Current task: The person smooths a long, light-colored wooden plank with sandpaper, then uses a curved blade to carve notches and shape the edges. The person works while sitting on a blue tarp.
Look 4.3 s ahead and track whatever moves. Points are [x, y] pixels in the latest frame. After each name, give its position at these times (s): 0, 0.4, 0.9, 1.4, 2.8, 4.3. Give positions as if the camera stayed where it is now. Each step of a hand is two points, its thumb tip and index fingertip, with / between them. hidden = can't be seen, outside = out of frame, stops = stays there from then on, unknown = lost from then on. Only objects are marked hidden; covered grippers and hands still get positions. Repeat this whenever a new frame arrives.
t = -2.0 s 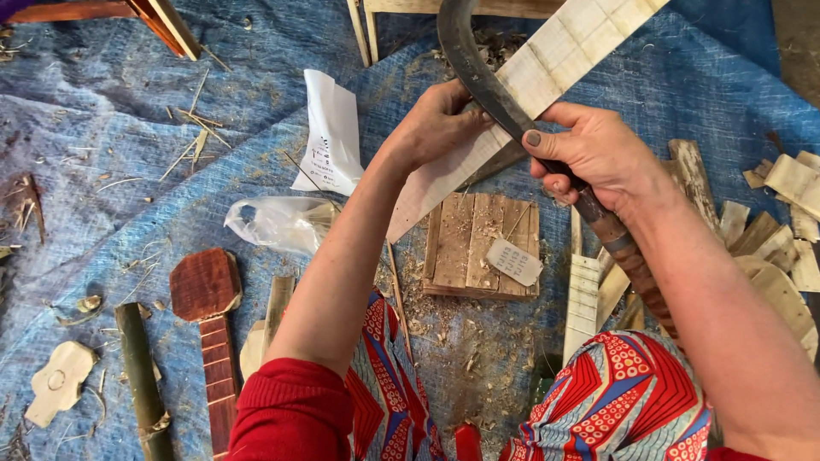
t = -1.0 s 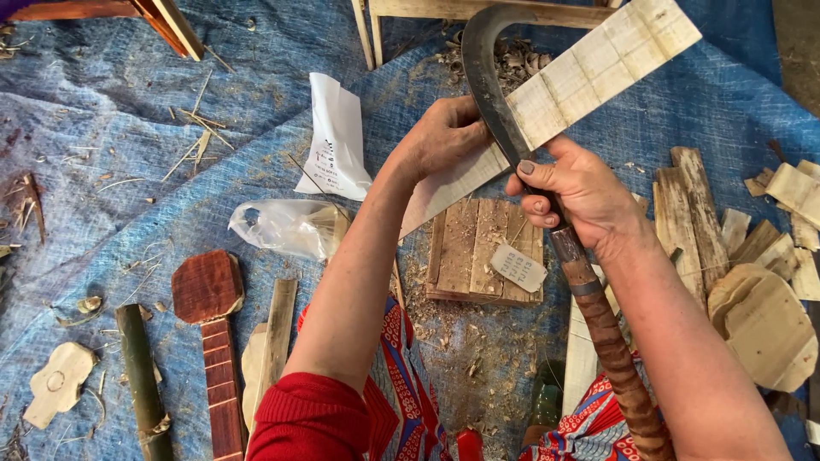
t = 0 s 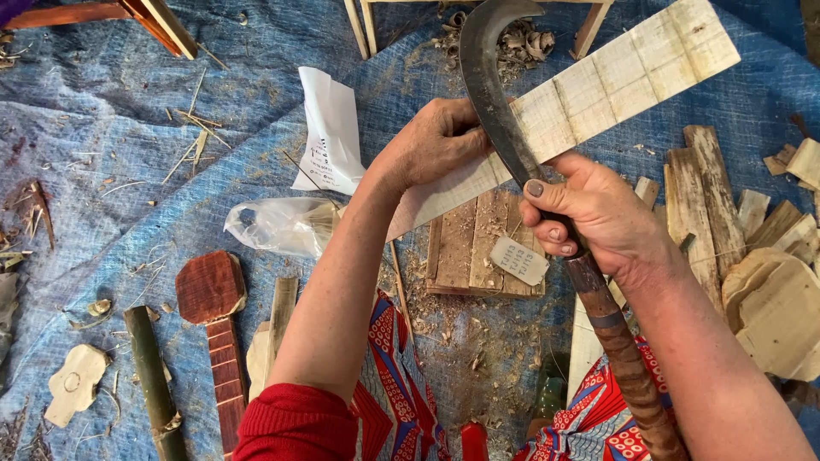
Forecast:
long light wooden plank with grooves: [548, 124] [547, 125] [546, 138] [542, 142] [577, 104] [570, 93]
curved billhook blade with wooden handle: [570, 247] [575, 245] [584, 252] [569, 255] [616, 238] [558, 251]
left hand: [500, 135]/[506, 129] [503, 136]/[510, 130] [512, 166]/[523, 146] [526, 153]/[519, 150] [489, 121]/[508, 122] [495, 112]/[520, 110]
right hand: [527, 189]/[521, 173] [527, 185]/[525, 173] [529, 181]/[540, 179] [516, 192]/[522, 173] [599, 158]/[589, 139] [530, 185]/[534, 133]

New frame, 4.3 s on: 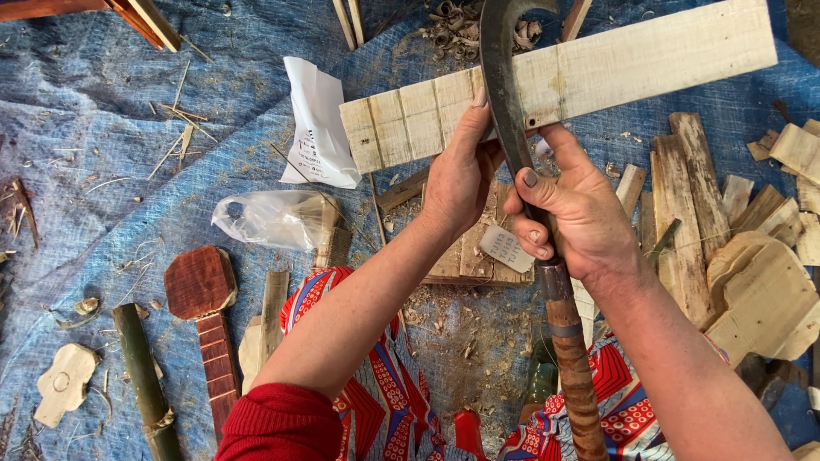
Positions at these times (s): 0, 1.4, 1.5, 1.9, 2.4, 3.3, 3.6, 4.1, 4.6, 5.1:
long light wooden plank with grooves: [557, 83] [570, 94] [570, 93] [566, 93] [579, 94] [577, 109] [561, 111] [541, 123] [548, 105] [576, 110]
curved billhook blade with wooden handle: [547, 243] [552, 254] [553, 254] [557, 255] [558, 254] [571, 255] [571, 255] [581, 261] [600, 266] [570, 284]
left hand: [482, 104]/[509, 102] [474, 97]/[531, 135] [480, 98]/[494, 169] [486, 103]/[531, 128] [495, 110]/[531, 113] [524, 142]/[530, 119] [530, 144]/[526, 129] [522, 144]/[528, 139] [498, 140]/[504, 150] [500, 130]/[522, 130]
right hand: [518, 177]/[523, 124] [517, 186]/[526, 146] [517, 186]/[524, 146] [526, 185]/[529, 149] [527, 186]/[533, 132] [540, 167]/[545, 170] [535, 167]/[539, 176] [540, 168]/[554, 170] [587, 190]/[585, 118] [529, 219]/[553, 133]

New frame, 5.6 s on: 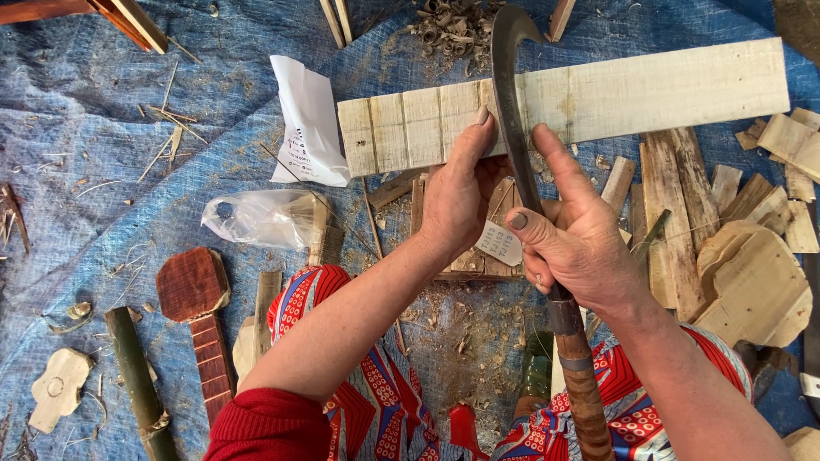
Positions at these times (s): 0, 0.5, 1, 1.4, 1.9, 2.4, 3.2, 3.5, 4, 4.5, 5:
long light wooden plank with grooves: [561, 105] [555, 109] [555, 124] [541, 110] [555, 111] [552, 112] [561, 114] [566, 111] [533, 119] [605, 120] [602, 128]
curved billhook blade with wooden handle: [556, 282] [560, 275] [578, 274] [600, 259] [569, 271] [564, 278] [564, 281] [567, 281] [582, 279] [608, 267] [617, 274]
left hand: [486, 125]/[503, 115] [498, 134]/[505, 167] [503, 131]/[528, 166] [490, 126]/[517, 144] [503, 131]/[526, 135] [502, 132]/[523, 135] [503, 132]/[522, 139] [509, 134]/[529, 143] [493, 130]/[504, 144] [499, 137]/[526, 156] [491, 120]/[488, 102]
right hand: [511, 216]/[536, 130] [509, 206]/[534, 134] [521, 215]/[552, 139] [598, 179]/[567, 124] [536, 197]/[557, 125] [527, 202]/[541, 178] [530, 202]/[531, 148] [535, 198]/[536, 153] [573, 175]/[535, 162] [625, 144]/[603, 222] [642, 148]/[621, 227]

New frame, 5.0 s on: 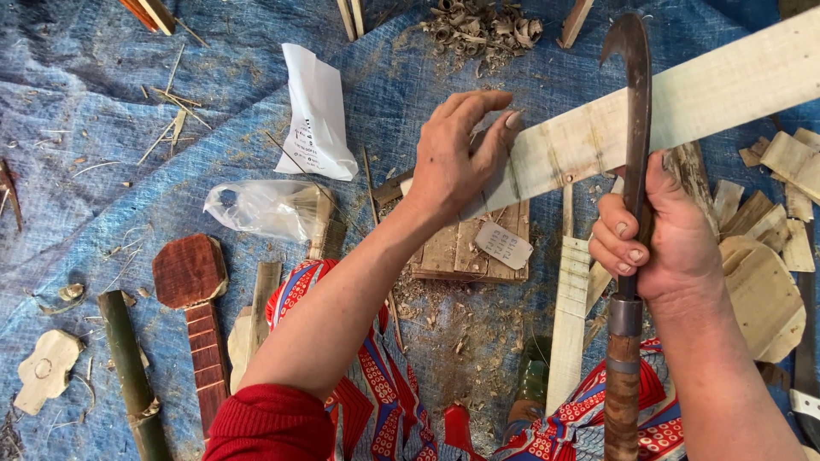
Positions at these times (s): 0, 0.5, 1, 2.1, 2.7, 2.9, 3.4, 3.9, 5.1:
long light wooden plank with grooves: [621, 131] [591, 134] [564, 138] [538, 149] stops
curved billhook blade with wooden handle: [628, 275] [597, 282] [574, 281] [564, 287] stops
left hand: [511, 117]/[508, 99] [522, 140]/[526, 134] [520, 131]/[519, 133] [514, 135]/[515, 134] [514, 135]/[517, 131] [514, 134]/[516, 132] [513, 136]/[514, 130] [513, 137]/[512, 131] [524, 126]/[494, 137]
right hand: [660, 152]/[634, 229] [613, 174]/[594, 244] [586, 187]/[570, 246] [576, 191]/[569, 251] [579, 189]/[570, 254] [580, 188]/[571, 254] [583, 188]/[571, 248] [578, 189]/[569, 255] [581, 193]/[571, 260]

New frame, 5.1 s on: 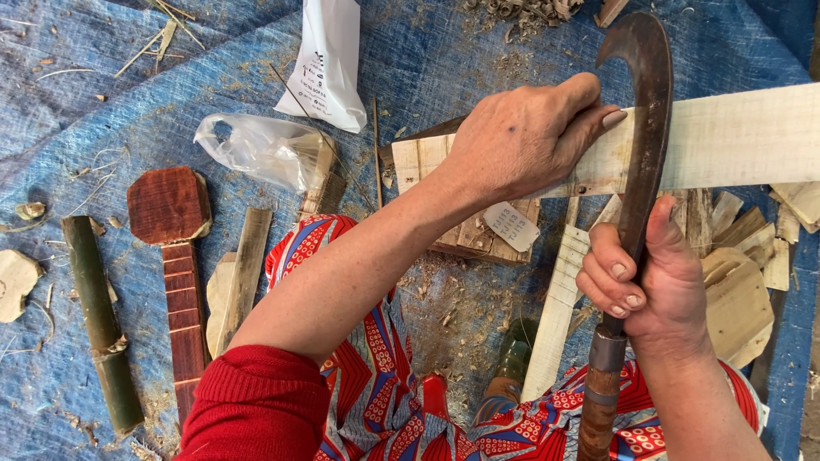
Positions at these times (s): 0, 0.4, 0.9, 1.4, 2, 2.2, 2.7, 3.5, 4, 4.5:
long light wooden plank with grooves: [618, 151] [628, 161] [630, 169] [631, 181] [636, 185] [640, 181] [638, 187] [632, 174] [647, 183] [654, 187]
curved billhook blade with wooden handle: [618, 305] [624, 308] [626, 309] [627, 311] [636, 306] [638, 306] [634, 311] [627, 314] [617, 320] [619, 324]
left hand: [614, 116]/[569, 122] [620, 125]/[576, 130] [626, 137]/[584, 139] [626, 150]/[584, 151] [639, 154]/[599, 150] [643, 146]/[602, 149] [640, 153]/[597, 154] [633, 145]/[590, 146] [618, 143]/[589, 151] [621, 140]/[583, 157]
right hand: [663, 202]/[628, 272] [666, 207]/[631, 278] [672, 211]/[632, 280] [671, 213]/[634, 281] [693, 206]/[646, 273] [696, 211]/[646, 276] [684, 215]/[639, 282] [634, 256]/[632, 208] [614, 260]/[618, 209] [611, 260]/[621, 234]

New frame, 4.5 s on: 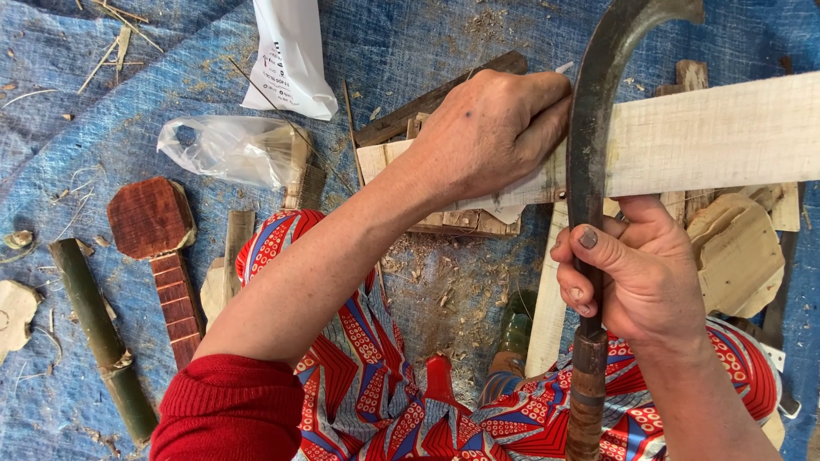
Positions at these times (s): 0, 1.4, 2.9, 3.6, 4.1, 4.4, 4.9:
long light wooden plank with grooves: [612, 150] [551, 41] [614, 147] [629, 165] [620, 173] stops
curved billhook blade with wooden handle: [591, 301] [646, 311] [630, 328] [616, 336] [603, 335] [587, 339] [587, 340]
left hand: [569, 103]/[533, 126] [525, 77]/[513, 69] [566, 113]/[526, 105] [588, 138]/[546, 142] [585, 145]/[555, 148] [580, 143]/[552, 156] [576, 147]/[550, 151]
right hand: [577, 233]/[587, 204] [696, 206]/[636, 224] [658, 248]/[629, 252] [624, 248]/[623, 270] [651, 233]/[601, 279] [590, 255]/[565, 241] [586, 257]/[567, 225]

